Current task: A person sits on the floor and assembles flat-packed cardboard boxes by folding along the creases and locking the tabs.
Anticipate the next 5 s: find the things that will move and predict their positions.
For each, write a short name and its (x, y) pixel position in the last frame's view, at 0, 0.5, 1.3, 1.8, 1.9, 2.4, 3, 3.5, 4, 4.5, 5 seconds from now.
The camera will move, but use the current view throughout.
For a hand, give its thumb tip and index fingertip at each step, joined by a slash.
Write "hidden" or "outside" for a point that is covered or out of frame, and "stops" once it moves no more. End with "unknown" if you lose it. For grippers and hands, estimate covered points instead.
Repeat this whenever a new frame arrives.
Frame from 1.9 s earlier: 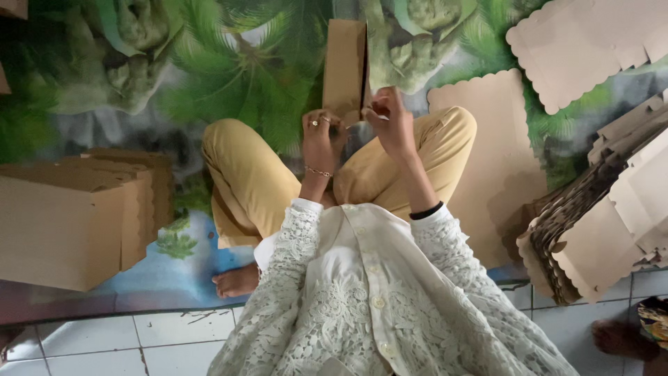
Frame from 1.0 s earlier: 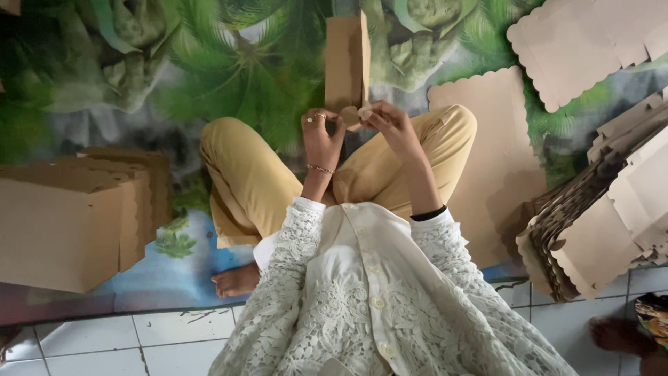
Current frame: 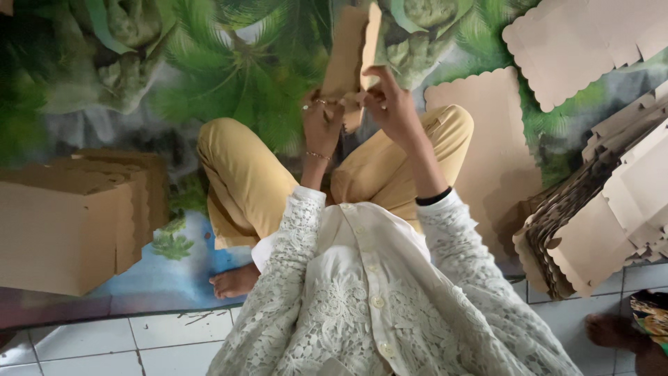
brown cardboard box with scalloped lid: (351, 63) (355, 62) (367, 68) (365, 69) (366, 69) (370, 68) (370, 71) (365, 71) (361, 69) (360, 71) (335, 75)
left hand: (341, 100)/(340, 114) (344, 102)/(339, 104) (352, 105)/(345, 111) (346, 108)/(340, 111) (351, 109)/(347, 109) (350, 110)/(346, 110) (359, 113)/(352, 116) (358, 115)/(353, 117) (343, 116)/(350, 112) (349, 118)/(349, 109) (353, 122)/(343, 118)
right hand: (367, 94)/(366, 76) (366, 89)/(365, 101) (359, 100)/(361, 105) (349, 106)/(363, 110) (352, 105)/(366, 109) (366, 111)/(363, 99) (367, 118)/(373, 119) (364, 116)/(371, 117) (353, 119)/(366, 112) (356, 109)/(372, 98) (368, 111)/(370, 100)

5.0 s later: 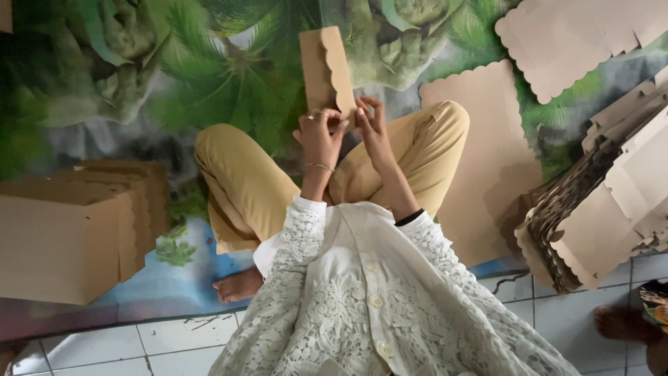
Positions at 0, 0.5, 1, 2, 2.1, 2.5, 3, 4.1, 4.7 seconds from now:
brown cardboard box with scalloped lid: (327, 75) (310, 89) (305, 92) (281, 92) (280, 91) (280, 89) (279, 90) (286, 93) (284, 93)
left hand: (347, 121)/(337, 118) (305, 125)/(301, 128) (237, 93)/(267, 99) (306, 119)/(299, 120) (309, 121)/(301, 123) (314, 122)/(305, 124) (305, 119)/(302, 121) (324, 120)/(315, 123) (321, 117)/(315, 120)
right hand: (361, 110)/(363, 99) (386, 101)/(384, 94) (365, 109)/(360, 88) (319, 114)/(315, 88) (321, 115)/(314, 106) (314, 115)/(312, 110) (333, 114)/(317, 98) (333, 106)/(331, 107) (325, 110)/(325, 107)

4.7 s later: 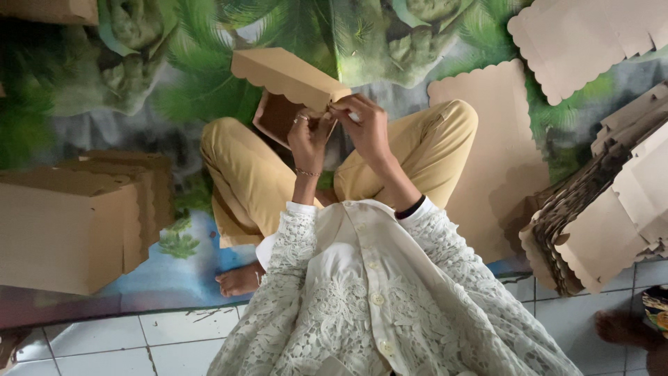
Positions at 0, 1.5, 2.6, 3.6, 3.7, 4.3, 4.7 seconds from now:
brown cardboard box with scalloped lid: (292, 90) (293, 102) (322, 80) (325, 76) stops
left hand: (329, 115)/(323, 118) (319, 157)/(310, 163) (296, 109)/(280, 101) (303, 113)/(287, 103) (302, 107)/(282, 90) (324, 129)/(311, 80) (307, 122)/(309, 79)
right hand: (333, 107)/(333, 105) (322, 110)/(341, 99) (348, 105)/(362, 100) (363, 100)/(377, 89) (366, 102)/(379, 70) (342, 117)/(355, 63) (348, 116)/(352, 66)

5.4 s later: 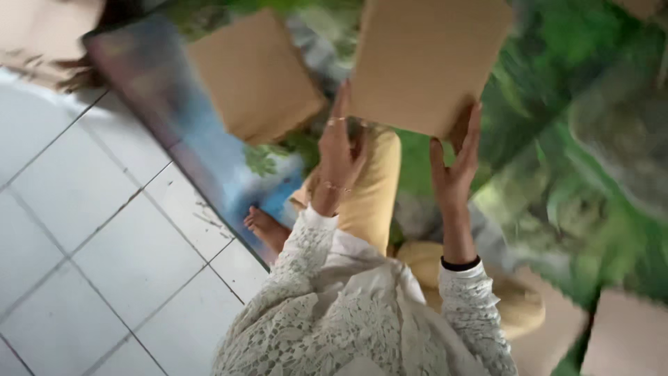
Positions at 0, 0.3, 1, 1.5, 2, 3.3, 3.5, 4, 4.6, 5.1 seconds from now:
brown cardboard box with scalloped lid: (428, 61) (310, 52) (161, 144) stops
flat scalloped cardboard box blank: (548, 326) (548, 326) (548, 326) (548, 326) (509, 168) (487, 141) (470, 150) (461, 136) (452, 128) (456, 115)
left hand: (360, 129)/(343, 85) (274, 135)/(264, 118) (312, 189)/(309, 177) (406, 198)/(409, 194) (391, 212)/(390, 209) (451, 164)/(435, 146) (425, 152)/(411, 138) (404, 125)/(394, 109) (406, 189)/(416, 184) (419, 164)/(423, 150)
right hand: (438, 138)/(484, 108) (353, 106)/(365, 67) (486, 206)/(481, 190) (474, 229)/(488, 213) (469, 208)/(478, 199) (428, 176)/(431, 165) (420, 187)/(424, 166) (452, 210)/(451, 197) (419, 216)/(427, 188) (442, 180)/(456, 168)

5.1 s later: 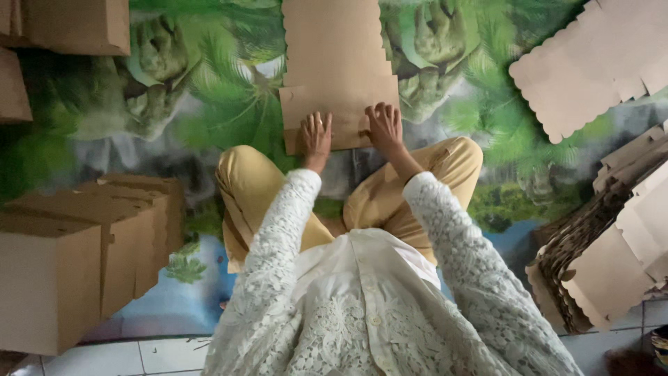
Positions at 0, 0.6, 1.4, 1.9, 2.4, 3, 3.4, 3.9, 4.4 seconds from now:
flat scalloped cardboard box blank: (336, 63) (338, 54) (335, 61) (341, 65) (339, 66) (338, 86) (334, 74) (319, 62) (319, 72)
left hand: (331, 131)/(327, 115) (333, 138)/(338, 126) (313, 144)/(296, 124) (268, 135)/(268, 127) (289, 133)/(293, 121) (334, 114)/(342, 117) (251, 95)/(273, 81) (278, 82)/(259, 80) (334, 117)/(316, 91)
right hand: (364, 132)/(369, 114) (359, 137)/(365, 127) (392, 138)/(409, 115) (412, 132)/(414, 115) (361, 147)/(358, 144) (366, 182)/(362, 129) (347, 45)/(341, 31) (340, 80)/(331, 60) (334, 106)/(328, 81)

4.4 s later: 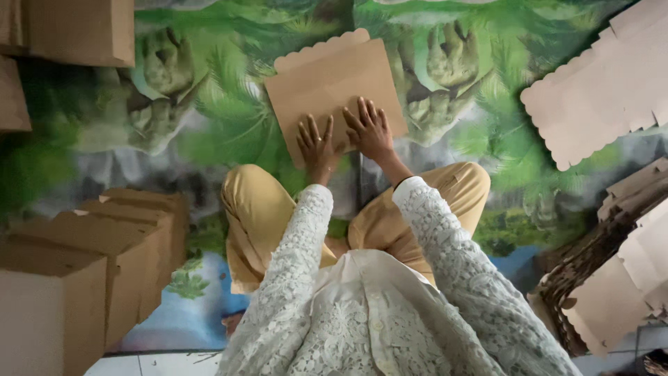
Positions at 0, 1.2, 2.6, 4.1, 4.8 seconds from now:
flat scalloped cardboard box blank: (334, 99) (350, 113) (358, 129) (362, 109) (355, 107)
left hand: (347, 143)/(330, 117) (307, 162)/(280, 124) (304, 169)/(302, 166) (327, 145)/(296, 114) (321, 143)/(318, 131)
right hand: (347, 132)/(343, 108) (400, 168)/(415, 127) (435, 175)/(429, 162) (410, 140)/(406, 133) (397, 145)/(428, 122)

